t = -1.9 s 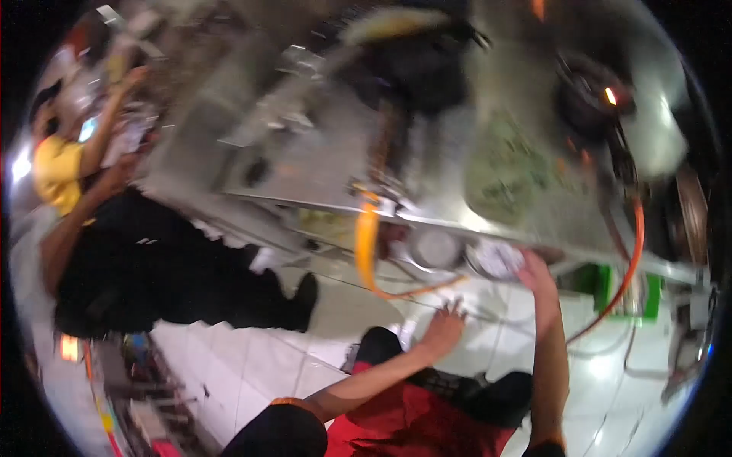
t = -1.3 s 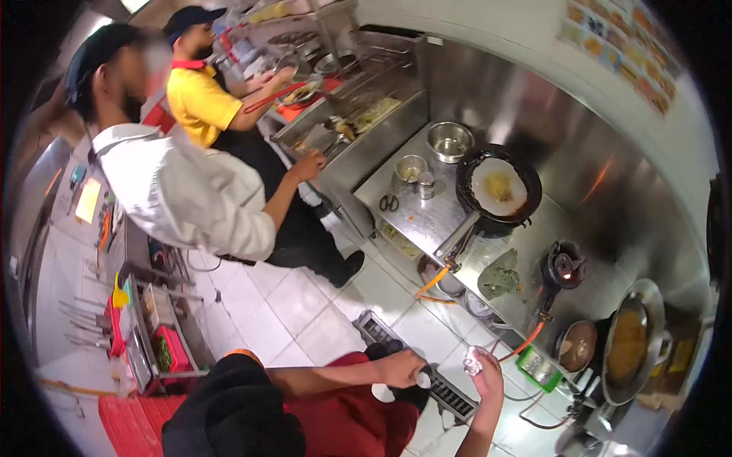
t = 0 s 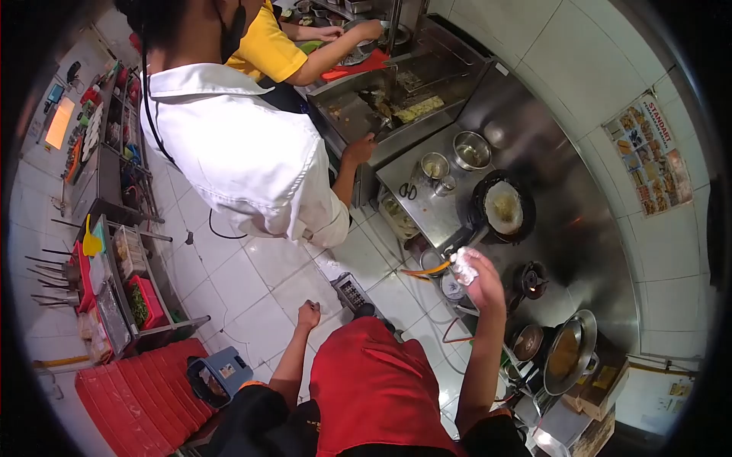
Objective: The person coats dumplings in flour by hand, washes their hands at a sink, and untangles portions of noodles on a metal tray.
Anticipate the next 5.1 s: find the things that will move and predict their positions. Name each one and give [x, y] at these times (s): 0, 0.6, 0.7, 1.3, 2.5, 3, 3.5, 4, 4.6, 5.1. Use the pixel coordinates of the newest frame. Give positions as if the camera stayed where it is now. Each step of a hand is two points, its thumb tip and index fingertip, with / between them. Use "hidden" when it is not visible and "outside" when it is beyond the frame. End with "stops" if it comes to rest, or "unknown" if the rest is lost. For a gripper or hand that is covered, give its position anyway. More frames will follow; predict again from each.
flour-coated dumplings: [463, 267] [465, 286] [470, 277] [436, 316] [471, 227] [416, 276] [433, 230] [434, 187] [431, 177] [416, 193]
left hand: [318, 299]/[314, 303] [307, 327]/[302, 333] [313, 320]/[307, 327] [310, 331]/[304, 337] [314, 319]/[307, 324] [308, 318]/[307, 326] [300, 317]/[304, 327] [306, 284]/[306, 297] [400, 147]/[399, 141] [419, 136]/[421, 131]
right hand: [467, 254]/[463, 247] [473, 274]/[469, 267] [474, 266]/[469, 258] [440, 305]/[436, 300] [476, 211]/[468, 208] [416, 263]/[410, 261] [433, 218]/[426, 215] [432, 175]/[427, 174] [430, 163]/[426, 162] [420, 183]/[415, 181]

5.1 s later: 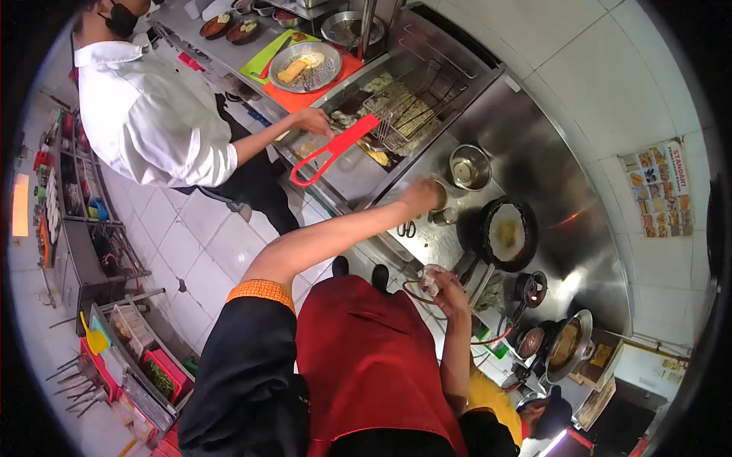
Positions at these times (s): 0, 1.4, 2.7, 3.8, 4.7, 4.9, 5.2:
flour-coated dumplings: [430, 281] [427, 272] [439, 269] [435, 277] [437, 269] [439, 272] [440, 276]
wire fryer basket with red handle: [382, 118] [382, 118] [395, 126] [374, 135] [376, 146] stops
left hand: [423, 197]/[425, 188] [307, 123]/[327, 140] [380, 165]/[368, 165] [353, 172]/[346, 169] [354, 181]/[347, 179] stops
right hand: [433, 269]/[427, 265] [430, 260]/[424, 255] [441, 257]/[437, 253] [440, 265]/[434, 260] [441, 258]/[435, 254] [444, 259]/[438, 254] [446, 263]/[440, 258]

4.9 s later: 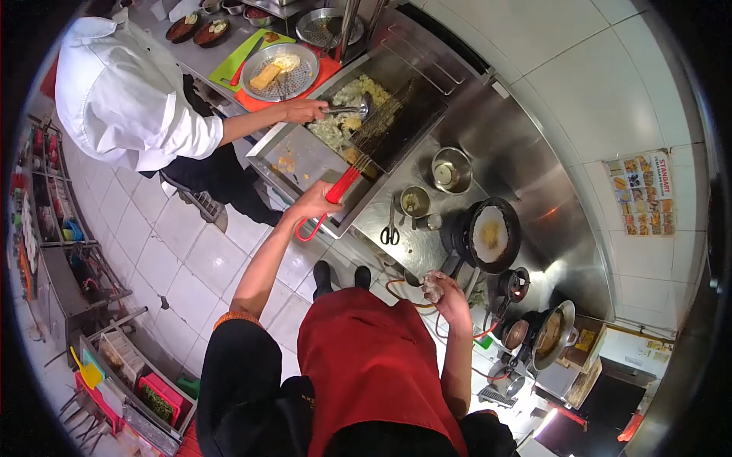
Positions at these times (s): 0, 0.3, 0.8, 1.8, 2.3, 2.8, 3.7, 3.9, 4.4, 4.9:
flour-coated dumplings: [432, 289] [433, 292] [445, 302] [438, 297] [436, 296] [431, 291] [436, 264] [435, 226] [396, 149] [375, 149]
wire fryer basket with red handle: [363, 162] [361, 162] [354, 150] [350, 150] [358, 145] [359, 158] [358, 157] [358, 160] stops
left hand: [342, 204]/[336, 202] [339, 204]/[333, 202] [325, 196]/[319, 193] [333, 187]/[326, 186] [345, 188]/[338, 188] [345, 195]/[338, 195] [337, 192]/[331, 190] [339, 195]/[333, 192] [324, 189]/[312, 185] [267, 311]/[262, 315]
right hand: [436, 275]/[430, 271] [438, 279]/[432, 275] [451, 290]/[445, 286] [442, 286]/[437, 279] [441, 285]/[434, 280] [436, 279]/[430, 274] [438, 250]/[431, 246] [437, 212]/[428, 210] [391, 138]/[388, 142] [372, 149]/[374, 144]

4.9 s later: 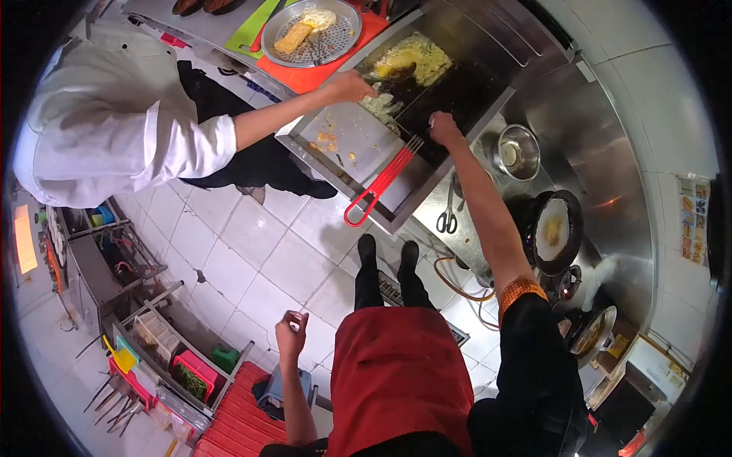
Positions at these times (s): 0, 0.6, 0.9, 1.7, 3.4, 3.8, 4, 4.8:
left hand: [306, 312]/[300, 316] [326, 305]/[316, 306] [385, 292]/[375, 291] outside/[433, 453] [504, 411]/[506, 409] [507, 419]/[508, 415] [522, 433]/[521, 430] [534, 426]/[533, 425]
right hand: [431, 123]/[433, 117] [565, 175]/[563, 167] [525, 345]/[522, 331] outside outside outside outside [535, 456]/[536, 455]

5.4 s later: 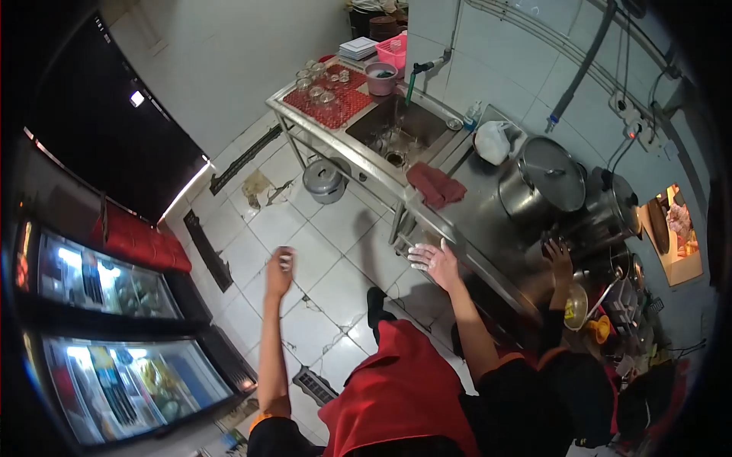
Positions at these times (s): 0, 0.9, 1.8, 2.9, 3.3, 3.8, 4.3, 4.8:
left hand: [292, 259]/[291, 250] [417, 58]/[414, 68] [414, 118]/[423, 121] [418, 122]/[420, 126] [411, 112]/[418, 115] [410, 114]/[420, 118] [410, 114]/[414, 120] [419, 116]/[422, 119]
right hand: [444, 236]/[417, 243] [420, 108]/[414, 112] [413, 118]/[417, 118] [404, 116]/[410, 116] [404, 106]/[410, 110] [398, 112]/[400, 115] [406, 100]/[413, 102] [407, 66]/[418, 62]

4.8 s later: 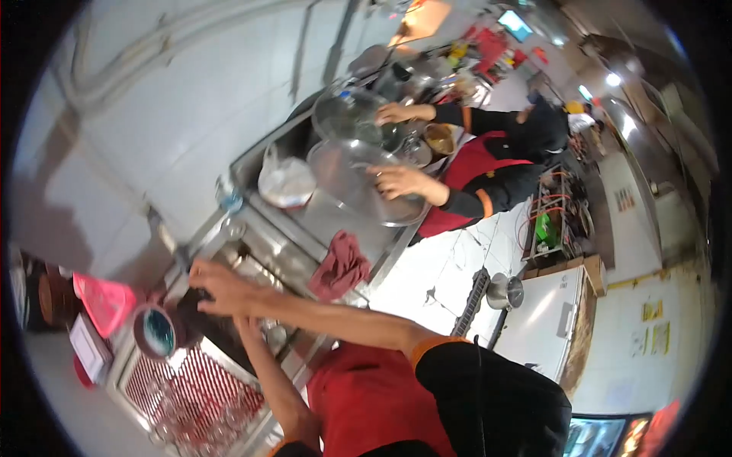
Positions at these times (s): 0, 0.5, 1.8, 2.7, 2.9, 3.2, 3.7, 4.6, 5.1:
left hand: [235, 281]/[241, 276] [258, 308]/[248, 304] [542, 251]/[542, 249] [507, 191]/[501, 192] [510, 185]/[505, 186] [529, 151]/[525, 152] [519, 153]/[517, 154] [540, 103]/[540, 103] [526, 123]/[523, 124]
right hand: [203, 304]/[190, 280] [216, 279]/[198, 280] [591, 262]/[593, 258] [606, 172]/[605, 173] [604, 158]/[603, 158] [603, 141]/[603, 141] [597, 125]/[597, 124] [553, 138]/[554, 140] [538, 110]/[537, 110]

